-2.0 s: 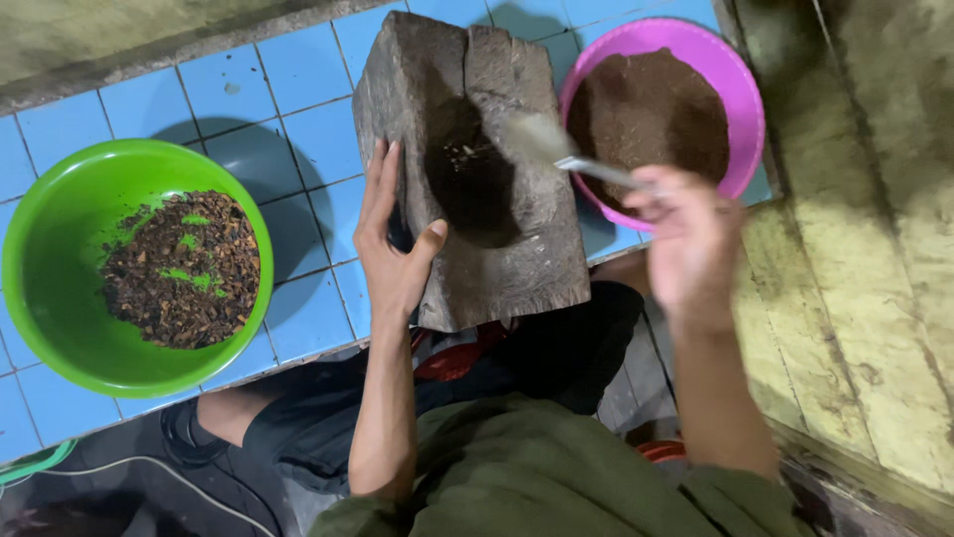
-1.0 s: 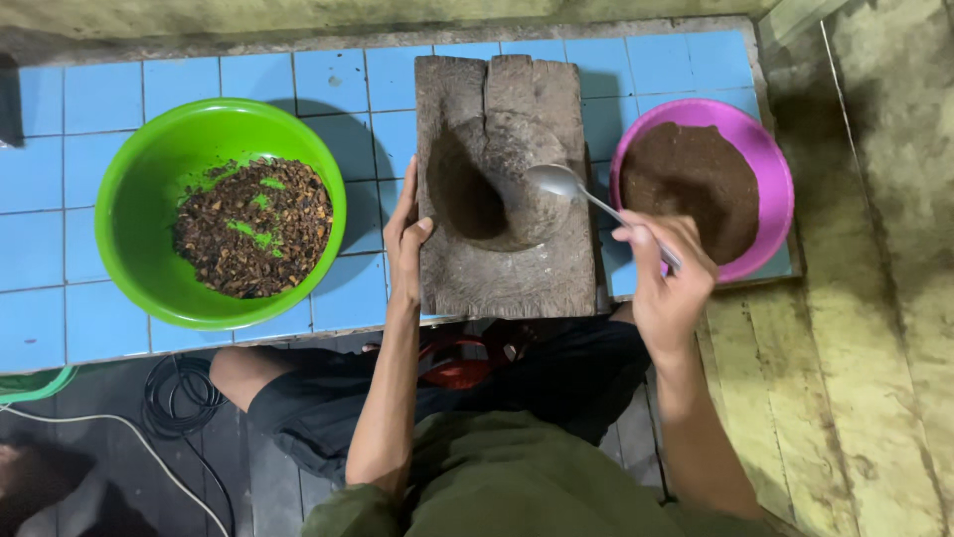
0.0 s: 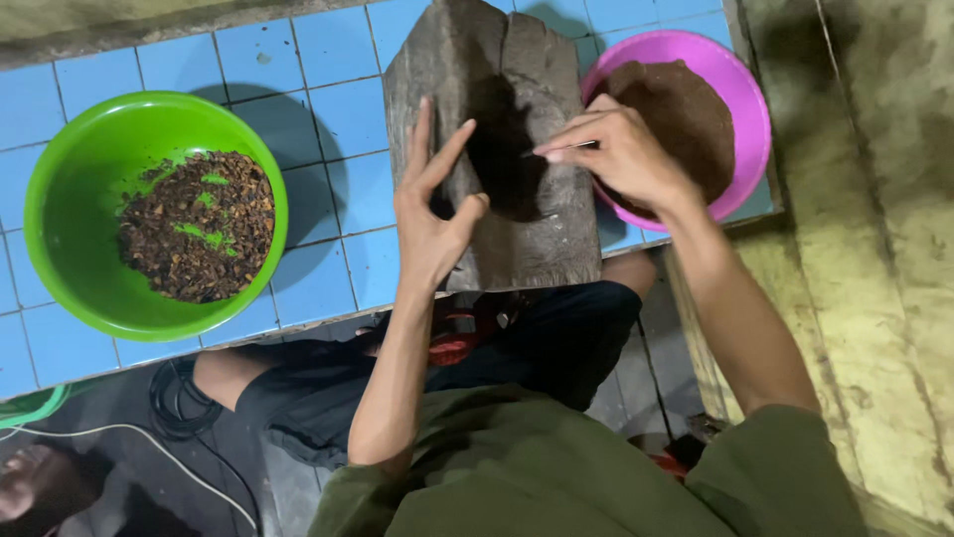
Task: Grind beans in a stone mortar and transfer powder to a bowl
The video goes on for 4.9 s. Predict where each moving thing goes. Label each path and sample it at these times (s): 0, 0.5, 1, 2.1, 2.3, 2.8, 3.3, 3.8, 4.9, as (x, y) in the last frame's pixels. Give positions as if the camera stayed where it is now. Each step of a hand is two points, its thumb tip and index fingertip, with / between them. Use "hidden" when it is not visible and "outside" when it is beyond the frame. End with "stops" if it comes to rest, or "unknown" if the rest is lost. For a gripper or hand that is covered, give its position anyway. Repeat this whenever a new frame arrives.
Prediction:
rectangular gray-brown mortar: (499, 146) (495, 142) (495, 142) (503, 146) (505, 146) (508, 143) (511, 142) (518, 147) (520, 146)
metal spoon: (549, 151) (555, 145) (562, 158) (764, 124) (597, 141) (567, 190) (567, 155) (593, 193) (584, 173)
left hand: (479, 198)/(477, 122) (478, 194)/(473, 120) (473, 193)/(468, 124) (473, 190)/(470, 124) (487, 186)/(477, 124) (481, 198)/(473, 124) (502, 201)/(499, 126) (521, 202)/(519, 129) (518, 206)/(516, 133)
right hand: (552, 160)/(541, 146) (566, 152)/(558, 141) (578, 156)/(571, 146) (797, 147)/(794, 136) (632, 147)/(626, 135) (593, 181)/(589, 175) (567, 164)/(562, 155) (630, 185)/(618, 178) (590, 180)/(585, 176)

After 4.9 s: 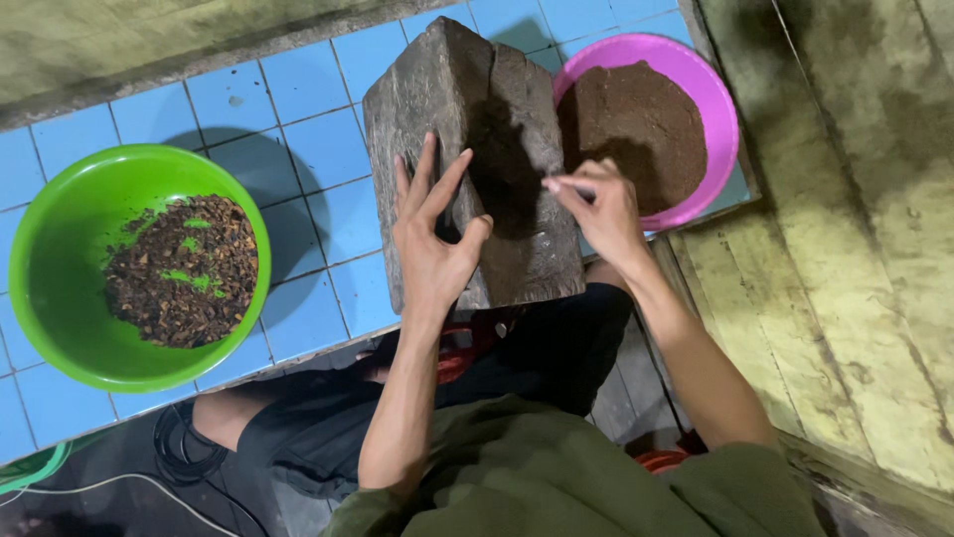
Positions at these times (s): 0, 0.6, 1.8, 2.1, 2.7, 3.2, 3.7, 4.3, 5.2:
rectangular gray-brown mortar: (477, 167) (471, 165) (465, 164) (467, 166) (452, 169) (409, 180) (389, 186) (377, 186) (383, 159)
metal spoon: (549, 182) (581, 177) (528, 222) (581, 161) (676, 147) (476, 180) (456, 174) (482, 186) (451, 29)
left hand: (484, 224)/(471, 155) (486, 224)/(464, 150) (461, 223)/(422, 145) (465, 221)/(427, 144) (419, 223)/(370, 150) (344, 240)/(312, 178) (345, 260)/(291, 206) (233, 156)/(190, 114) (312, 265)/(253, 262)
right hand: (555, 188)/(551, 184) (652, 187)/(647, 169) (548, 219)/(539, 211) (646, 170)/(639, 156) (711, 175)/(700, 166) (525, 195)/(510, 182) (499, 179)/(483, 171) (533, 209)/(522, 192) (492, 19)/(478, 22)

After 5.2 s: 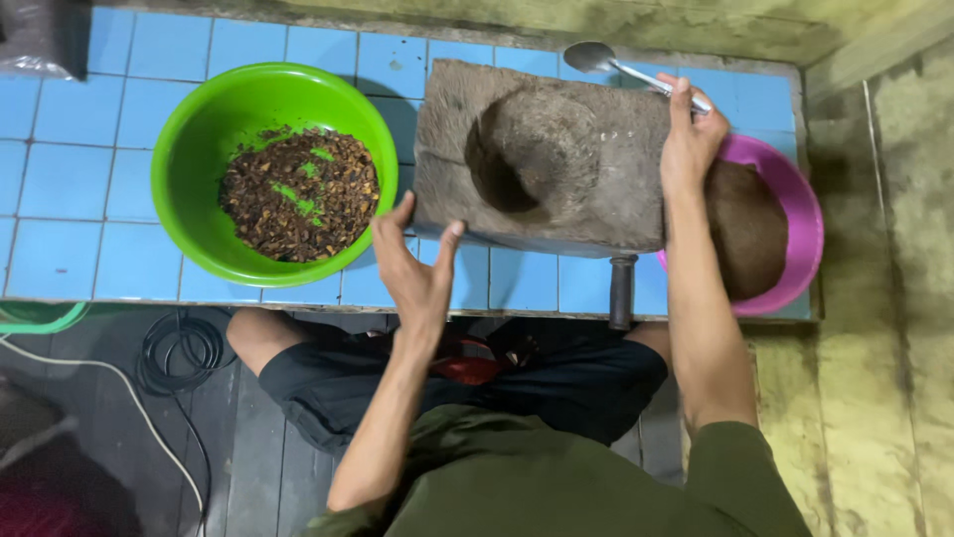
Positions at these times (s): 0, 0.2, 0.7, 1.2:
metal spoon: (638, 75) (631, 65) (684, 146) (561, 199)
left hand: (459, 224)/(410, 201) (461, 237)/(415, 219) (299, 254)/(302, 237) (359, 250)/(373, 240)
right hand: (682, 79)/(661, 77) (673, 67)/(654, 65) (724, 170)/(723, 158) (585, 248)/(587, 228)

